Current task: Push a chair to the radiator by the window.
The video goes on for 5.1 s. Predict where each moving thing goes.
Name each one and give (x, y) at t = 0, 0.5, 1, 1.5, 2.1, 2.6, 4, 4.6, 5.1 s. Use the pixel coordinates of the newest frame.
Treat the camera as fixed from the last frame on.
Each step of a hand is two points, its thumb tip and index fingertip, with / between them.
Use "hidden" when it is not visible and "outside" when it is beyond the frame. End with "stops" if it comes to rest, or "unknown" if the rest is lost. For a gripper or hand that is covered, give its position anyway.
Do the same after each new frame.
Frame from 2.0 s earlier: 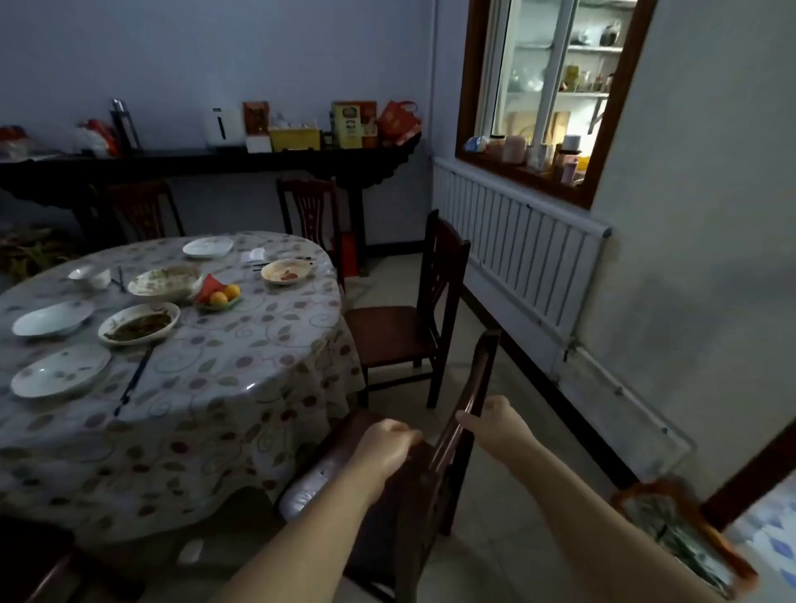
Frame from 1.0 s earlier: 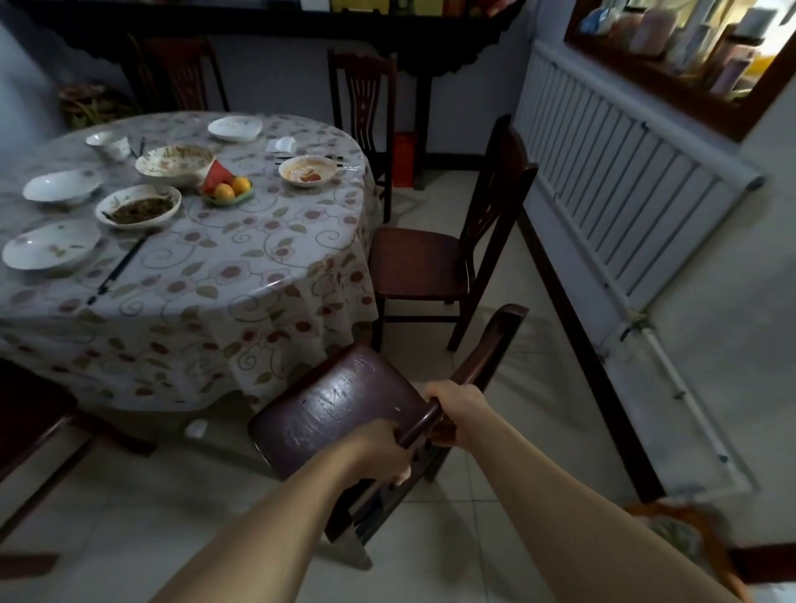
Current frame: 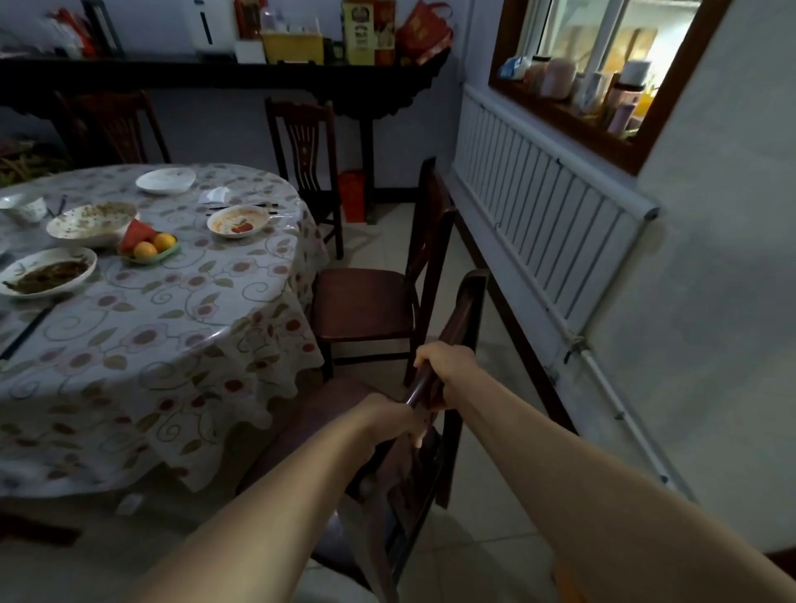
dark red wooden chair: (392, 472) (465, 449) (488, 417) (509, 408) (533, 407) (540, 408) (585, 414) (582, 410) (626, 382)
left hand: (420, 443)/(414, 433) (577, 386)/(559, 383) (632, 356)/(613, 354) (687, 329)/(665, 333) (727, 325)/(705, 324) (749, 336)/(713, 334) (704, 294)/(715, 275) (678, 281)/(698, 257) (546, 223)/(552, 200)
right hand: (414, 367)/(428, 365) (541, 325)/(547, 324) (597, 303)/(597, 304) (642, 294)/(635, 294) (675, 291)/(666, 289) (689, 284)/(676, 290) (739, 321)/(742, 313) (712, 281)/(735, 269) (567, 232)/(584, 221)

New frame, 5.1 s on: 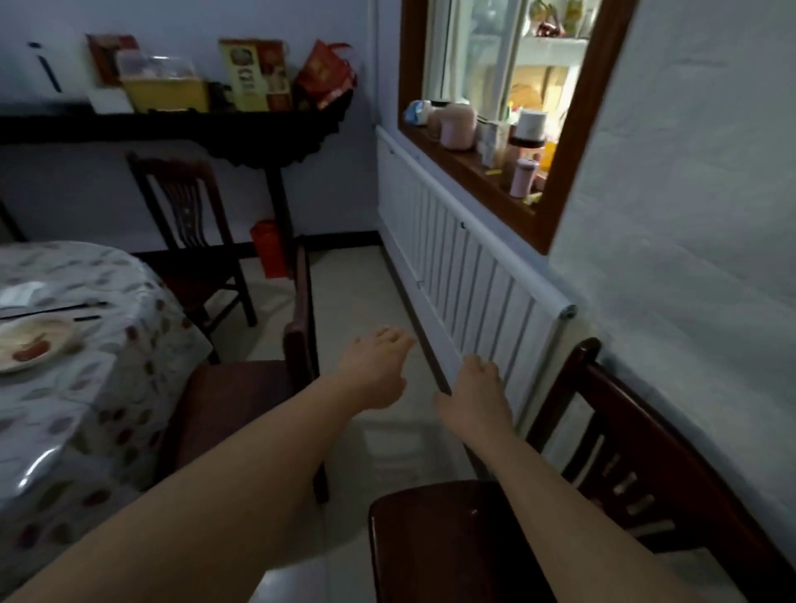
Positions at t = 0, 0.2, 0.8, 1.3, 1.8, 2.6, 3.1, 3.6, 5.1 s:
dark red wooden chair: (267, 385) (267, 385) (267, 385) (267, 385) (297, 363) (314, 338) (378, 338) (411, 345) (441, 367)
left hand: (403, 371)/(414, 329) (306, 348)/(320, 309) (227, 304)/(244, 272) (269, 283)/(291, 253) (303, 274)/(312, 274) (305, 245)/(311, 243) (366, 238)/(369, 236) (415, 241)/(417, 241) (465, 244)/(471, 247)
right hand: (433, 388)/(461, 360) (332, 371)/(367, 347) (243, 304)/(271, 287) (283, 297)/(306, 288) (297, 300)/(307, 296) (305, 269)/(312, 262) (373, 267)/(380, 259) (426, 267)/(427, 257) (463, 263)/(476, 272)

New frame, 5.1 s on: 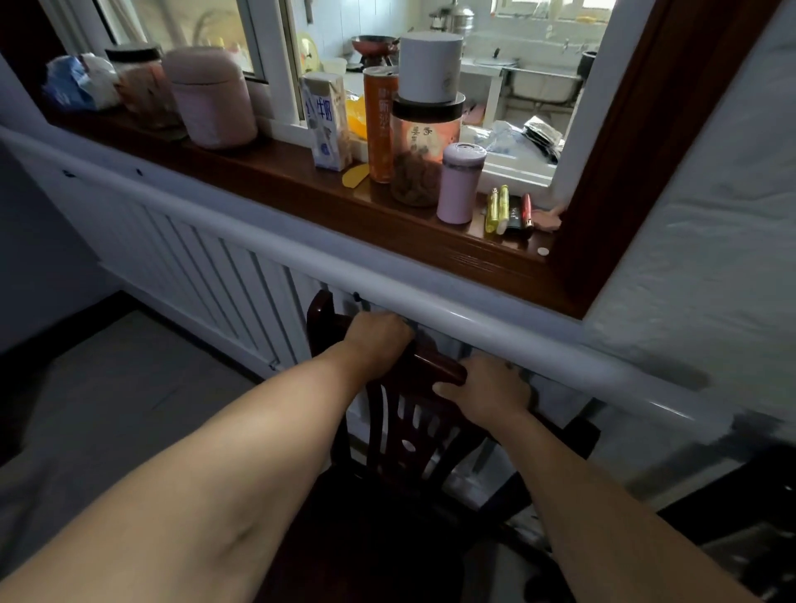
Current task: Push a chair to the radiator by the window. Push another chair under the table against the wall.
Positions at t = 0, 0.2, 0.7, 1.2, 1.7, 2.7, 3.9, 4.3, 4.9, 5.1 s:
dark red wooden chair: (404, 479) (396, 479) (397, 479) (378, 479) (378, 479) hidden hidden hidden hidden hidden
left hand: (396, 336)/(402, 331) (388, 338)/(399, 327) (389, 380)/(406, 323) (219, 472)/(213, 383) outside outside outside outside outside outside
right hand: (430, 383)/(452, 379) (425, 379)/(446, 372) (433, 395)/(456, 350) (290, 458)/(321, 381) outside outside outside outside outside outside

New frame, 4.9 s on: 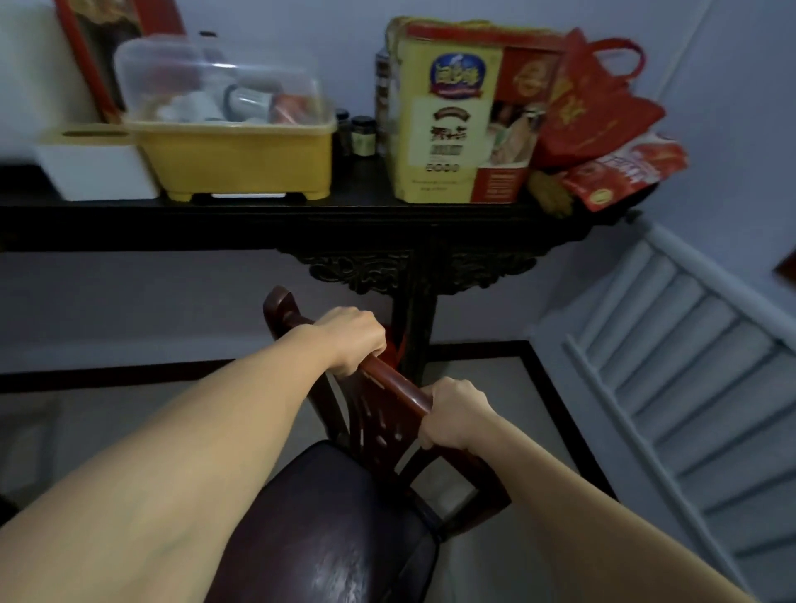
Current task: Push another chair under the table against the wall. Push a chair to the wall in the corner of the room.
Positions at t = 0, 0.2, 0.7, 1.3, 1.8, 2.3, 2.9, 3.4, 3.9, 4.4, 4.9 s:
dark red wooden chair: (367, 472) (413, 472) (547, 507) (661, 541) (691, 545) (710, 547) (707, 545) (612, 538) (612, 538) hidden hidden
left hand: (340, 341)/(357, 354) (409, 341)/(427, 354) (618, 373)/(642, 391) outside outside outside outside (717, 433)/(705, 377) (393, 389)/(368, 339) (107, 416)/(57, 379) outside
right hand: (425, 438)/(416, 416) (493, 443)/(485, 422) (720, 503)/(701, 473) outside outside outside outside (755, 458)/(777, 429) (446, 411)/(468, 359) (183, 410)/(202, 346) outside

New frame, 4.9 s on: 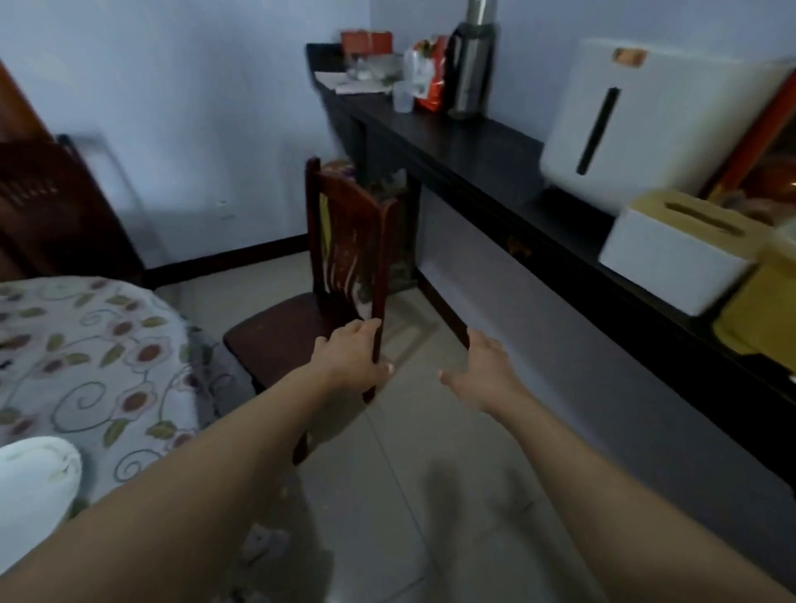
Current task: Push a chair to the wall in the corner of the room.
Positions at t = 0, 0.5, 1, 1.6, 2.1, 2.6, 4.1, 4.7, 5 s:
dark red wooden chair: (326, 305) (326, 305) (326, 305) (346, 285) (346, 285) (313, 267) (271, 185) (262, 174) (264, 171)
left hand: (393, 361)/(379, 314) (346, 263)/(330, 231) (345, 212)/(331, 190) (343, 200)/(341, 171) (336, 196)/(338, 188) (293, 175)/(297, 174) (237, 118)/(241, 115) (229, 114)/(230, 111) (234, 113)/(234, 111)
right hand: (435, 369)/(472, 326) (370, 270)/(389, 241) (354, 205)/(363, 180) (353, 201)/(357, 191) (352, 205)/(349, 204) (321, 186)/(314, 186) (273, 115)/(260, 118) (263, 109)/(252, 113) (264, 107)/(259, 112)

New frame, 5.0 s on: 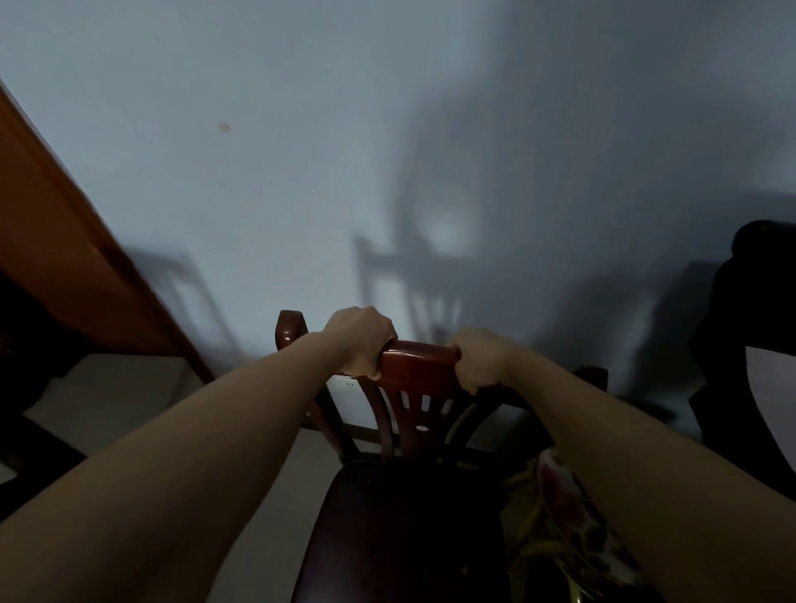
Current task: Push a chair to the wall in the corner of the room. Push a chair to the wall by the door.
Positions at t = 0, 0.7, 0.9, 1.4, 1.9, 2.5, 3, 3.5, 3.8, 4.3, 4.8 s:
dark red wooden chair: (410, 472) (438, 433) (442, 427) (437, 418) (434, 420) (394, 436) (394, 436) (394, 436) (394, 436) hidden hidden
left hand: (382, 371)/(388, 353) (424, 324)/(418, 310) (431, 318)/(425, 302) (426, 307)/(420, 290) (423, 316)/(425, 280) (340, 339)/(329, 278) (56, 417)/(30, 340) outside outside outside outside
right hand: (474, 387)/(457, 383) (481, 336)/(493, 325) (495, 330)/(496, 318) (487, 316)/(488, 306) (469, 339)/(486, 292) (386, 347)/(403, 282) (159, 399)/(179, 311) outside outside outside outside

